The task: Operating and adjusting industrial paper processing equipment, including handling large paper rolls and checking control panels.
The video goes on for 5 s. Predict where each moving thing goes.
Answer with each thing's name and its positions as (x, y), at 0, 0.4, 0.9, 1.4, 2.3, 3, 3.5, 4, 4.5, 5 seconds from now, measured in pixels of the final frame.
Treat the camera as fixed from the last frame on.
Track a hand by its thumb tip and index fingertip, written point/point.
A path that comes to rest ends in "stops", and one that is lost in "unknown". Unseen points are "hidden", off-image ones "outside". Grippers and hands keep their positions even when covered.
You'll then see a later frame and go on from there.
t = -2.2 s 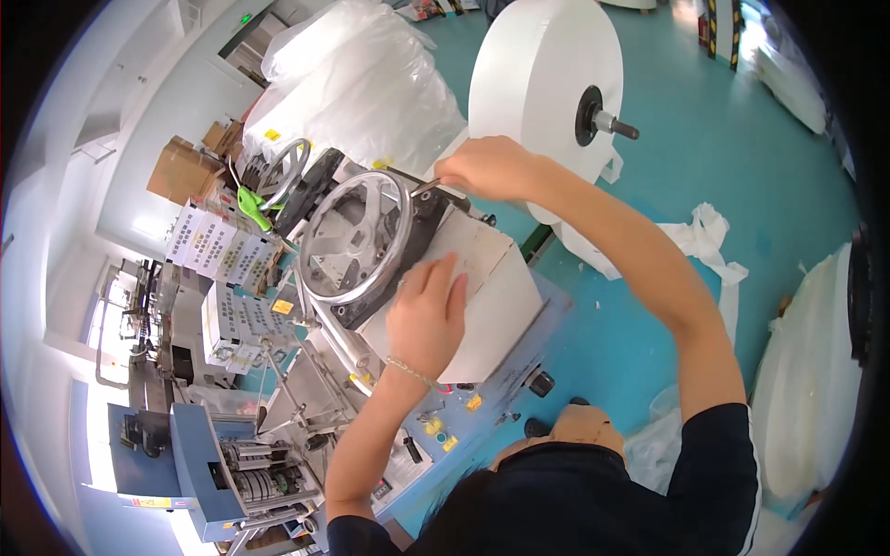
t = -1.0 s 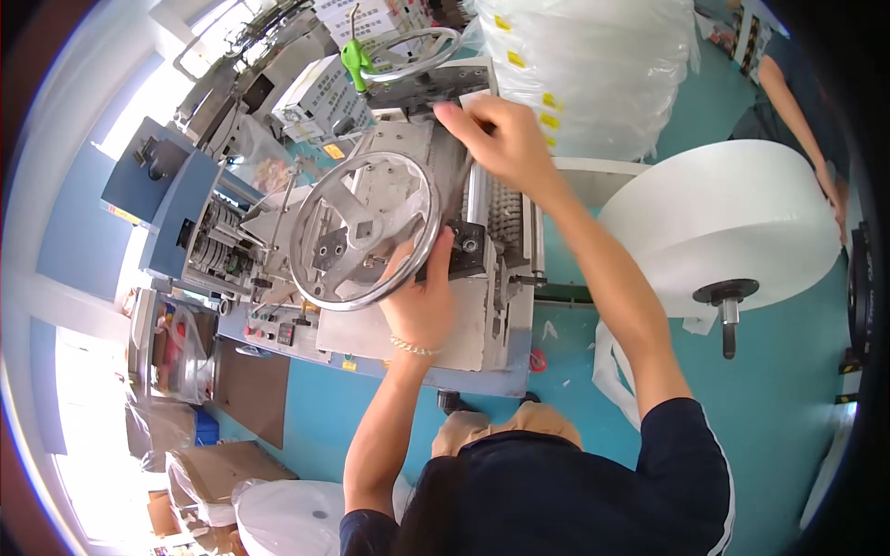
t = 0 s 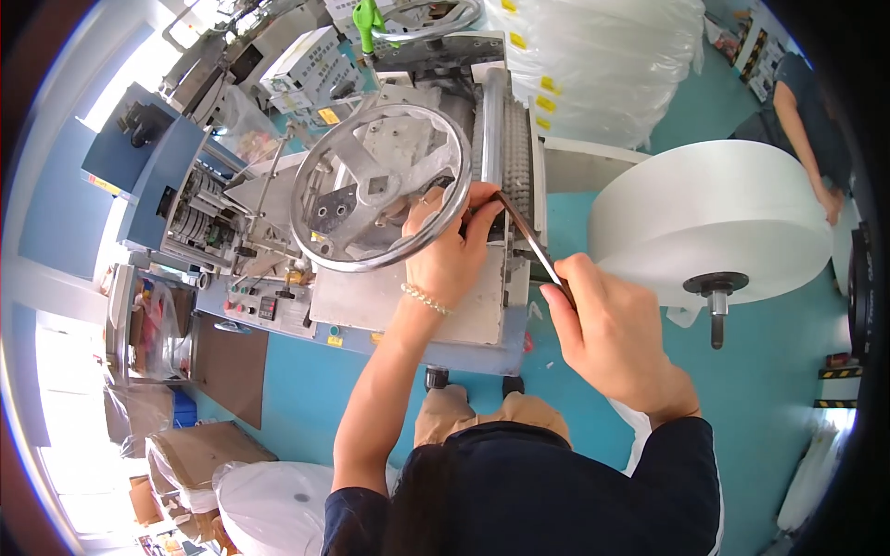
long dark hex key: (533, 243) (512, 243) (560, 207) (480, 141) hidden (483, 231) (479, 167) (456, 229) (428, 308) (429, 240)
left hand: (492, 208)/(490, 195) (485, 212)/(485, 198) (499, 203)/(491, 194) (475, 196)/(457, 193) (478, 178)/(465, 184) (466, 209)/(457, 195) (460, 199)/(446, 204) (516, 214)/(502, 219) (342, 268)/(343, 253) (352, 204)/(361, 197)
right hand: (558, 291)/(576, 289) (540, 303)/(542, 286) (609, 226)/(583, 210) (508, 94)/(506, 104) (416, 91)/(405, 105) (531, 280)/(530, 265) (540, 158)/(528, 150) (450, 123)/(449, 120) (399, 351)/(404, 342) (329, 282)/(347, 286)

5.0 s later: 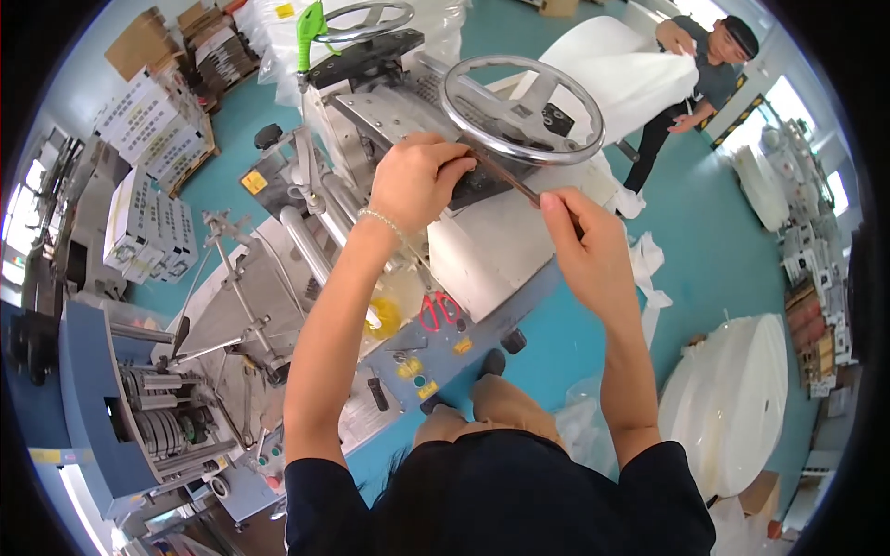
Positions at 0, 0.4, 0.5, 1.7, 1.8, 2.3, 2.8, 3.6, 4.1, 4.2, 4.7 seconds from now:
long dark hex key: (509, 178) hidden hidden (479, 194) (485, 196) (499, 229) (514, 264) (428, 341) stops
left hand: (466, 164)/(467, 156) (485, 160)/(481, 154) (480, 170)/(473, 163) (447, 179)/(447, 167) (450, 180)/(449, 167) (478, 164)/(471, 155) (485, 267)/(473, 262) (410, 505)/(416, 503) (407, 513)/(403, 514) (389, 502)/(378, 501) (288, 487)/(306, 491)
right hand: (554, 202)/(549, 209) (606, 131)/(599, 137) (571, 105)/(571, 115) (526, 224)/(528, 209) (536, 215)/(536, 207) (579, 126)/(575, 128) (560, 253)/(544, 273) (444, 372)/(445, 375) (487, 469)/(487, 458) (465, 472)/(467, 463) (303, 439)/(307, 425)

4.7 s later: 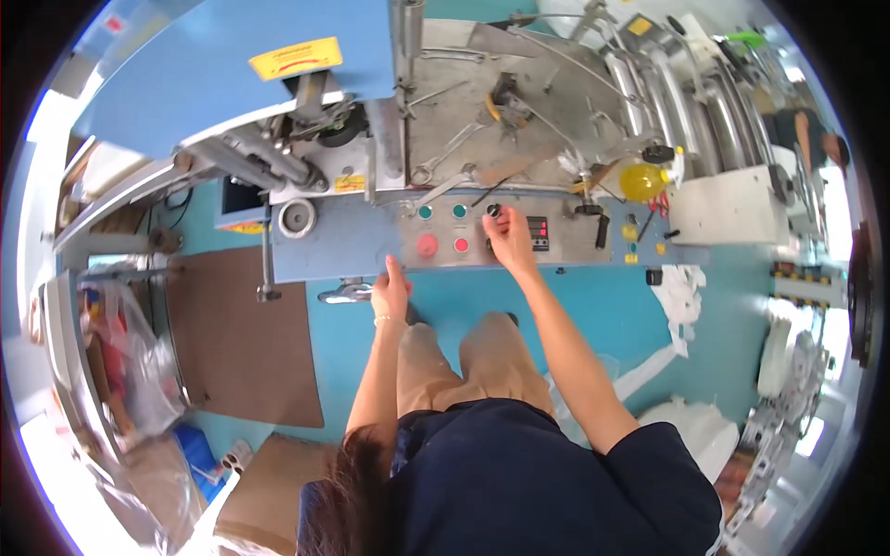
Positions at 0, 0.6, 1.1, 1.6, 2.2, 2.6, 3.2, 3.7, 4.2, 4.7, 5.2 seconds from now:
small chrome handwheel: (353, 293) (354, 293) (356, 296) (352, 297) (352, 295) (351, 294) (350, 296) (356, 295) (369, 297) (370, 291) (381, 295)
left hand: (395, 265)/(405, 285) (399, 264)/(403, 290) (393, 266)/(399, 292) (389, 269)/(393, 295) (388, 269)/(393, 295) (390, 268)/(395, 294) (395, 269)/(399, 293) (367, 311)/(381, 322) (349, 312)/(344, 308) (330, 279)/(331, 282) (329, 293)/(351, 290)
right hand: (489, 219)/(503, 209) (489, 218)/(502, 217) (535, 231)/(544, 221) (620, 259)/(629, 254) (632, 253)/(629, 258) (630, 255)/(630, 253) (592, 218)/(598, 230) (498, 200)/(500, 225) (392, 280)/(390, 297) (392, 287)/(393, 286) (403, 289)/(400, 291)

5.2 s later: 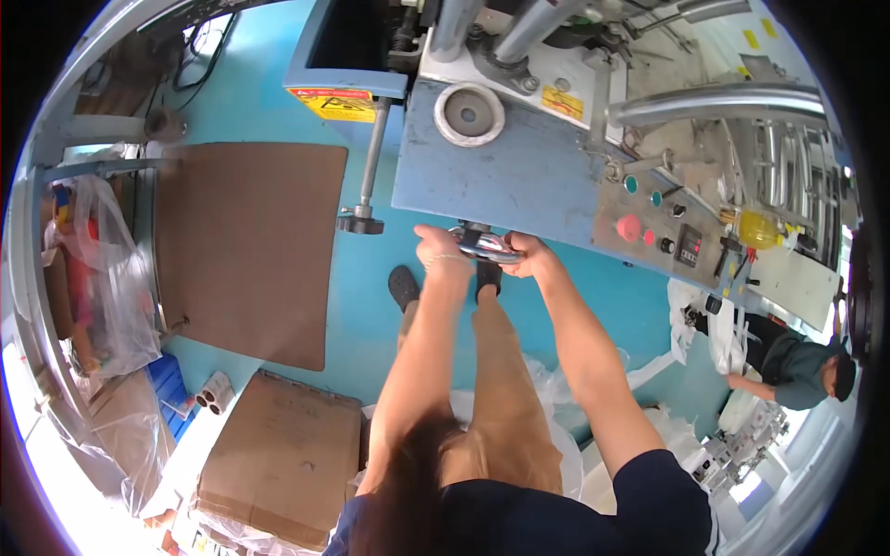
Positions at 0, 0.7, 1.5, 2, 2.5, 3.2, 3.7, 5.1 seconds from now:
small chrome handwheel: (483, 245) (478, 244) (494, 244) (459, 242) (466, 230) (462, 239) (419, 242) (470, 251)
left hand: (417, 226)/(450, 230) (424, 229)/(440, 237) (439, 226)/(439, 236) (414, 216)/(419, 219) (428, 209)/(422, 222) (419, 220)/(425, 240) (395, 214)/(386, 216) (436, 244)/(423, 245)
right hand: (501, 240)/(502, 244) (521, 241)/(505, 240) (521, 240)/(519, 241) (495, 235)/(489, 236) (516, 222)/(504, 242) (522, 230)/(507, 250) (498, 231)/(490, 235) (478, 230)/(478, 230)

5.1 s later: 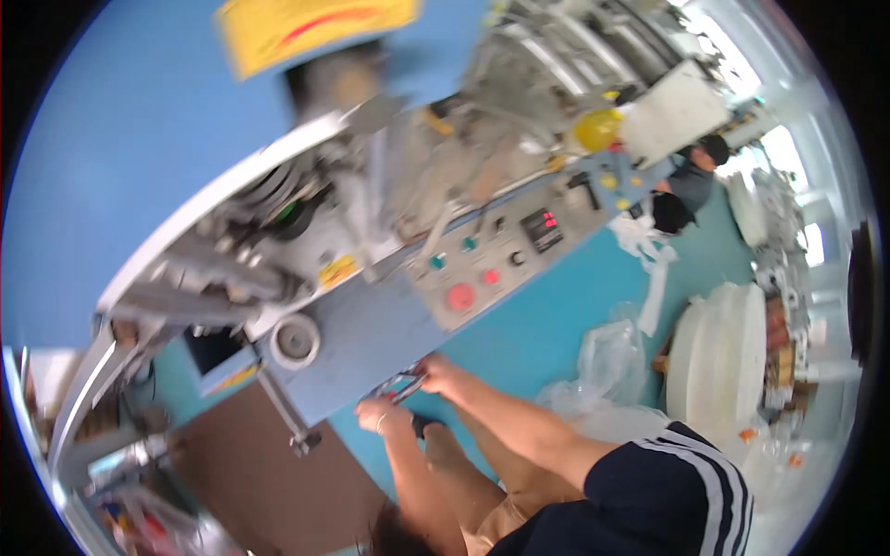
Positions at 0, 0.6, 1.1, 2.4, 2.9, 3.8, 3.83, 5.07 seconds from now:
small chrome handwheel: (399, 386) (371, 401) (369, 395) (351, 409) (355, 406) (357, 417) (357, 417) hidden
black rotary selector switch: (499, 224) (499, 224) (499, 224) (499, 224) (461, 235) (442, 258) (442, 258) hidden
left hand: (364, 414)/(359, 421) (338, 423)/(354, 410) (336, 413)/(353, 402) (317, 432)/(336, 420) (320, 429)/(327, 422) (419, 443)/(424, 445) (416, 433)/(421, 435) (492, 335)/(482, 336)
right hand: (391, 367)/(391, 368) (390, 378)/(391, 376) (462, 375)/(461, 378) (494, 278)/(498, 267) (455, 240)/(462, 228) (590, 202)/(590, 198) (588, 203)/(588, 199) (620, 294)/(615, 296)

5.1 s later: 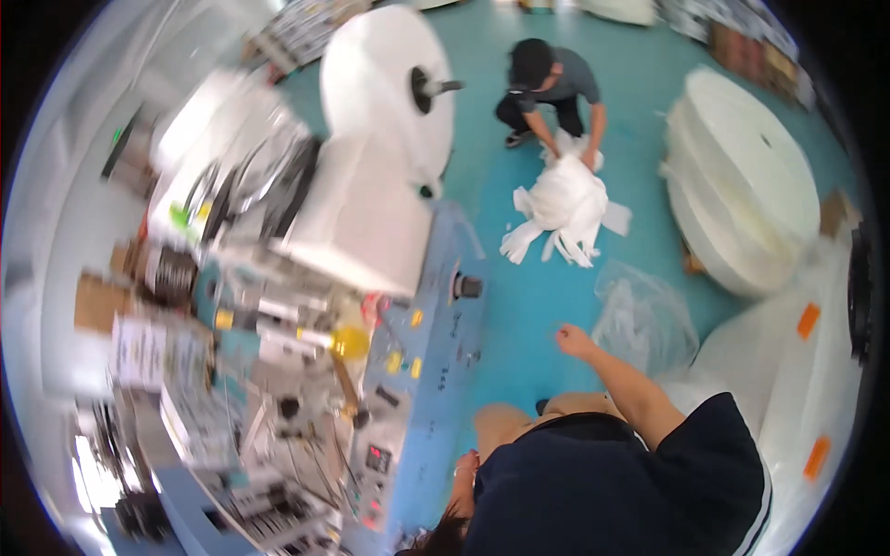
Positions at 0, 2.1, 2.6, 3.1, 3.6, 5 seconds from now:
left hand: (479, 450)/(476, 452) (490, 82)/(492, 85) (476, 60)/(480, 63) (422, 77)/(428, 76) (367, 98)/(368, 97) (279, 264)/(281, 266)
right hand: (564, 338)/(566, 337) (546, 83)/(552, 88) (557, 50)/(560, 51) (409, 24)/(413, 23) (339, 58)/(334, 63) (284, 239)/(286, 239)

